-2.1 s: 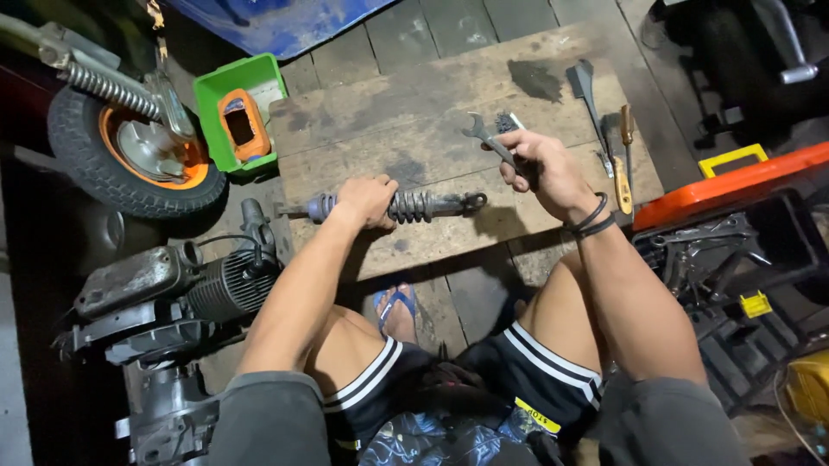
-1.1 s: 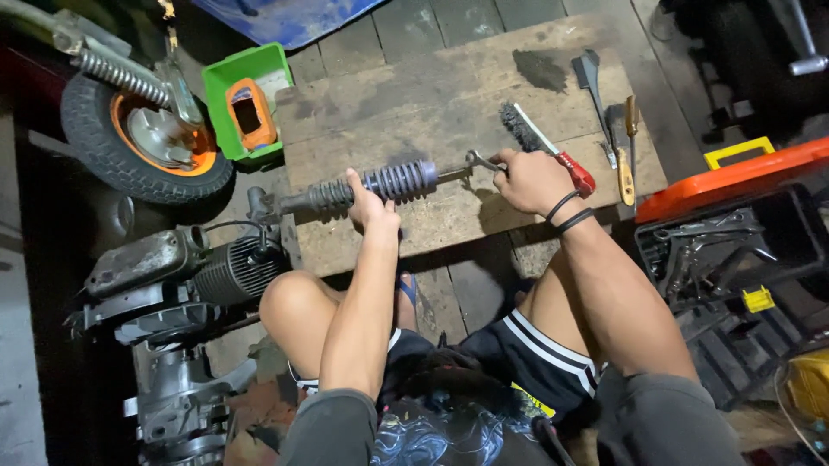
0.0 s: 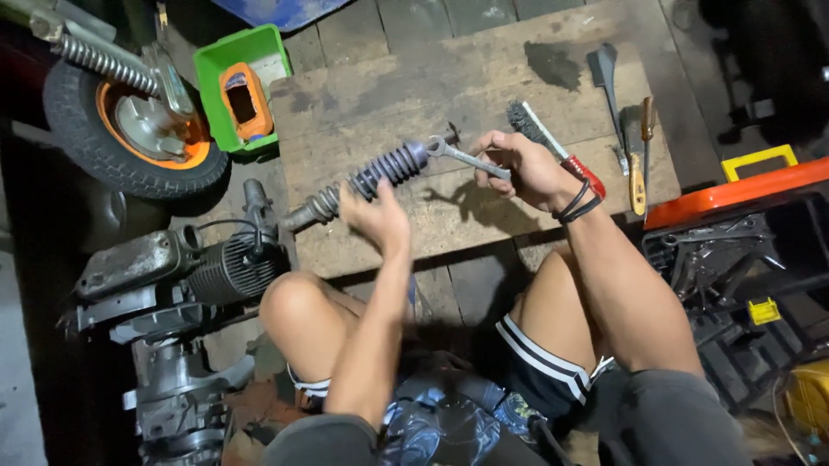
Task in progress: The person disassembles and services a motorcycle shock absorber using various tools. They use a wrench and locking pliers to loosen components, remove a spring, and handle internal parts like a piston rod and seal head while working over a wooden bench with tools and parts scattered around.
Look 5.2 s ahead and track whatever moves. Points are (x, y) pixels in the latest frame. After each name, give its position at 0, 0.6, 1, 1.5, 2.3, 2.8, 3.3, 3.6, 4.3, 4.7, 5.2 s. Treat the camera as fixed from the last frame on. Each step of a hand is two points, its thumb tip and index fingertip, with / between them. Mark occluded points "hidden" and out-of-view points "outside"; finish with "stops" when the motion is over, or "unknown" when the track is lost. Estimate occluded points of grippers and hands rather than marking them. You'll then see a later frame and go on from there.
coil-spring shock absorber: (365, 183) (363, 180) (368, 196) (367, 195) (365, 189) (363, 186) (365, 203) (360, 201) (361, 190) stops
steel open-end wrench: (471, 159) (473, 153) (471, 175) (465, 178) (458, 183) (456, 188) (459, 191) (463, 181) (460, 180) (457, 184) (446, 185)
left hand: (384, 180)/(345, 182) (401, 188)/(388, 152) (416, 205)/(404, 169) (420, 199)/(407, 174) (420, 200)/(405, 174) (420, 197)/(404, 176) (422, 205)/(409, 164) (424, 198)/(401, 164) (425, 191)/(402, 166) stops
right hand: (496, 137)/(471, 148) (483, 152)/(472, 148) (468, 192)/(476, 179) (457, 171)/(462, 175) (458, 185)/(464, 192) (452, 181)/(457, 196) (456, 189)/(460, 197) (459, 183)/(465, 193) (456, 180)/(462, 191) (454, 187)/(462, 195) (441, 193)/(450, 191)

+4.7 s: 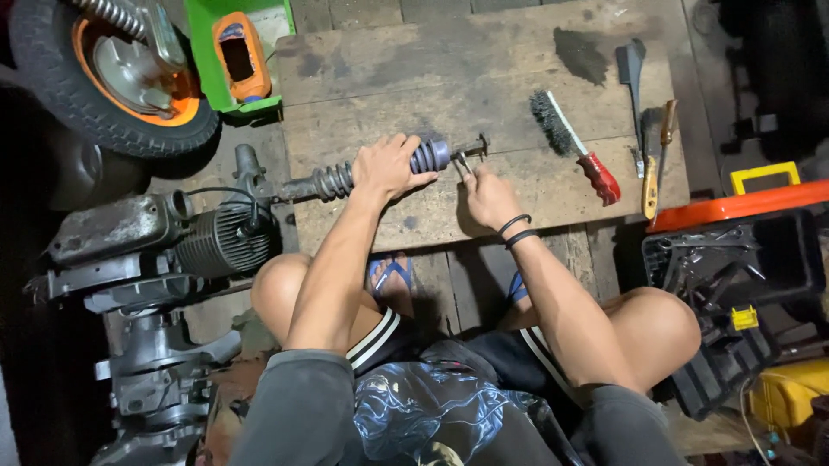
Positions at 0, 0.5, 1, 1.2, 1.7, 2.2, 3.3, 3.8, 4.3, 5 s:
steel open-end wrench: (469, 172) (456, 172) (453, 168) (454, 169) (456, 182) (456, 200) stops
left hand: (435, 176)/(416, 147) (434, 176)/(414, 148) (433, 176)/(413, 149) (435, 176)/(414, 147) (433, 177)/(414, 146) (433, 177)/(414, 148) (443, 181)/(441, 145) (568, 156)/(533, 155) (613, 190)/(622, 181) (581, 196)/(583, 176)
right hand: (468, 175)/(474, 184) (453, 180)/(461, 179) (450, 177)/(457, 179) (448, 169)/(456, 177) (458, 180)/(473, 189) (486, 166)/(488, 139) (821, 225)/outside outside outside (662, 288)/(681, 299)

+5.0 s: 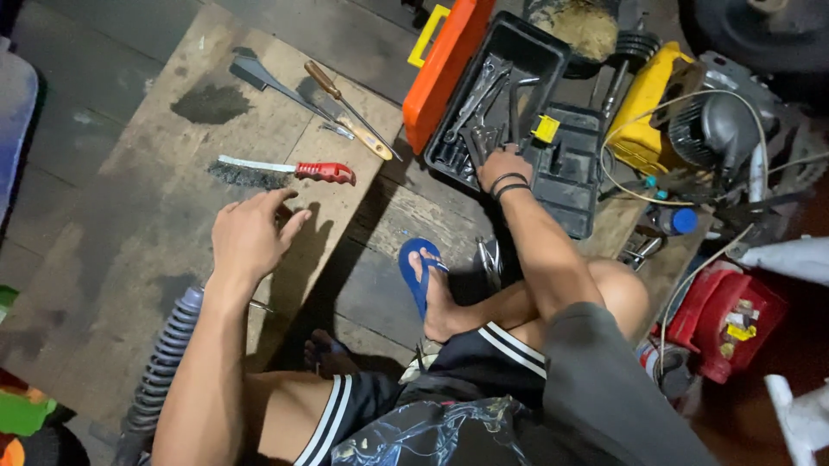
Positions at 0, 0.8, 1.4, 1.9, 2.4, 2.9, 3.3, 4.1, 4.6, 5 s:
silver locking pliers: (482, 145) (488, 136) (537, 116) (421, 112) (196, 256) (143, 273) (107, 283) (74, 308) (101, 290) (162, 240)
left hand: (304, 215)/(294, 196) (310, 220)/(301, 200) (329, 221)/(319, 197) (362, 209)/(355, 181) (167, 261)/(219, 241) (100, 291)/(148, 248) (55, 316)/(120, 278) (0, 344)/(71, 303) (53, 312)/(107, 284) (175, 280)/(222, 265)
right hand: (478, 167)/(500, 157) (490, 148)/(506, 145) (560, 98)/(552, 115) (497, 134)/(477, 90) (339, 313)/(321, 289) (275, 318)/(293, 323) (242, 305)/(254, 283) (217, 294)/(234, 304) (216, 320)/(220, 291) (160, 280)/(177, 276)

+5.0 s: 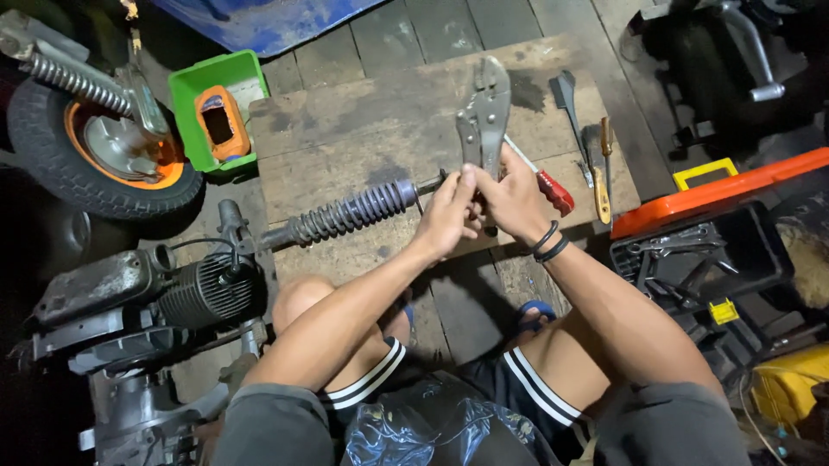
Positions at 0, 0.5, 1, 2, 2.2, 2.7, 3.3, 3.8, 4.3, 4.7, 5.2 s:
silver locking pliers: (484, 140) (508, 179) (478, 217) (458, 217) (456, 215) (453, 219) (463, 221) (491, 192) (525, 156) (549, 144) (560, 141)
left hand: (470, 168)/(481, 185) (470, 237)/(455, 239) (442, 244)/(438, 242) (428, 221)/(430, 220) (431, 221)/(430, 221) (429, 229)/(429, 220) (429, 236)/(430, 229) (428, 237)/(428, 234) (479, 223)/(458, 208) (500, 221)/(477, 215) (506, 226)/(509, 255)
right hand: (466, 160)/(476, 167) (469, 204)/(473, 201) (473, 237)/(484, 243) (445, 221)/(454, 232) (442, 216)/(451, 226) (439, 223)/(454, 234) (437, 237)/(448, 249) (479, 208)/(479, 213) (500, 176)/(482, 138) (513, 142)/(542, 105) (531, 160)/(522, 94)

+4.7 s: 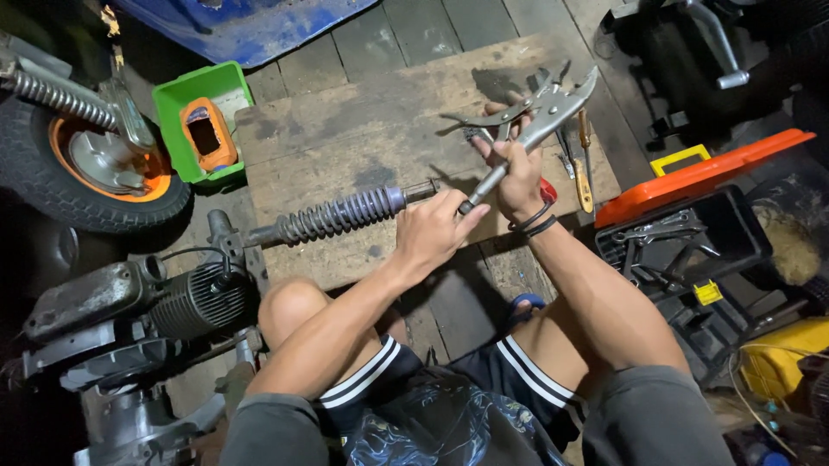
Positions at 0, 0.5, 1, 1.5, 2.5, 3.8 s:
silver locking pliers: (527, 136) (536, 132) (528, 137) (487, 152) (456, 239) (441, 225)
left hand: (484, 213)/(463, 208) (490, 217)/(494, 245) (454, 201)/(454, 204) (459, 225)/(457, 213) (446, 281)/(442, 266) (470, 252)/(442, 250)
right hand: (492, 135)/(519, 100) (510, 151)/(498, 89) (501, 156)/(492, 137) (459, 183)/(457, 176) (441, 254)/(448, 256) (423, 229)/(436, 236)

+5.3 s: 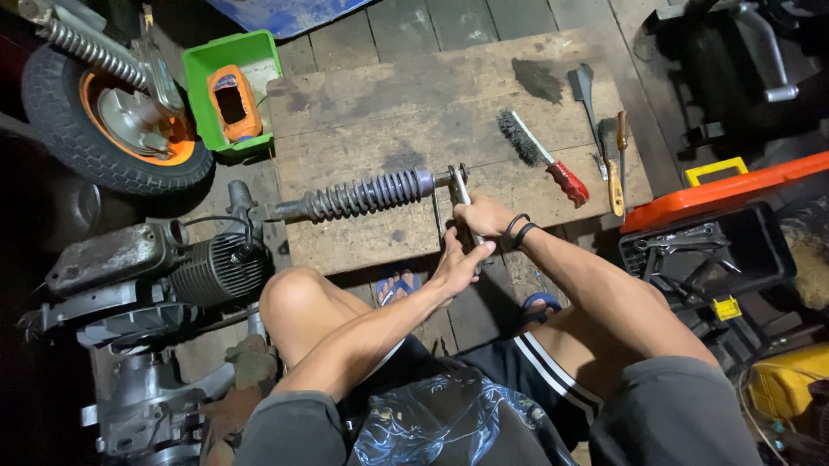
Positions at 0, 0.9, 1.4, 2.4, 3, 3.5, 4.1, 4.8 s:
silver locking pliers: (468, 212) (470, 208) (470, 203) (460, 230) (459, 233) (457, 228) (461, 214) (465, 213)
left hand: (498, 241)/(458, 229) (419, 201)/(404, 162) (420, 193)/(404, 161) (481, 280)/(467, 287) (460, 278)/(472, 295) (464, 272)/(470, 292) (479, 254)/(475, 273) (481, 254)/(486, 272)
right hand: (449, 213)/(459, 212) (462, 226)/(461, 229) (462, 216)/(464, 223) (445, 244)/(452, 229) (440, 245)/(452, 228) (440, 233)/(449, 225) (444, 220)/(452, 213) (449, 222)/(456, 220)

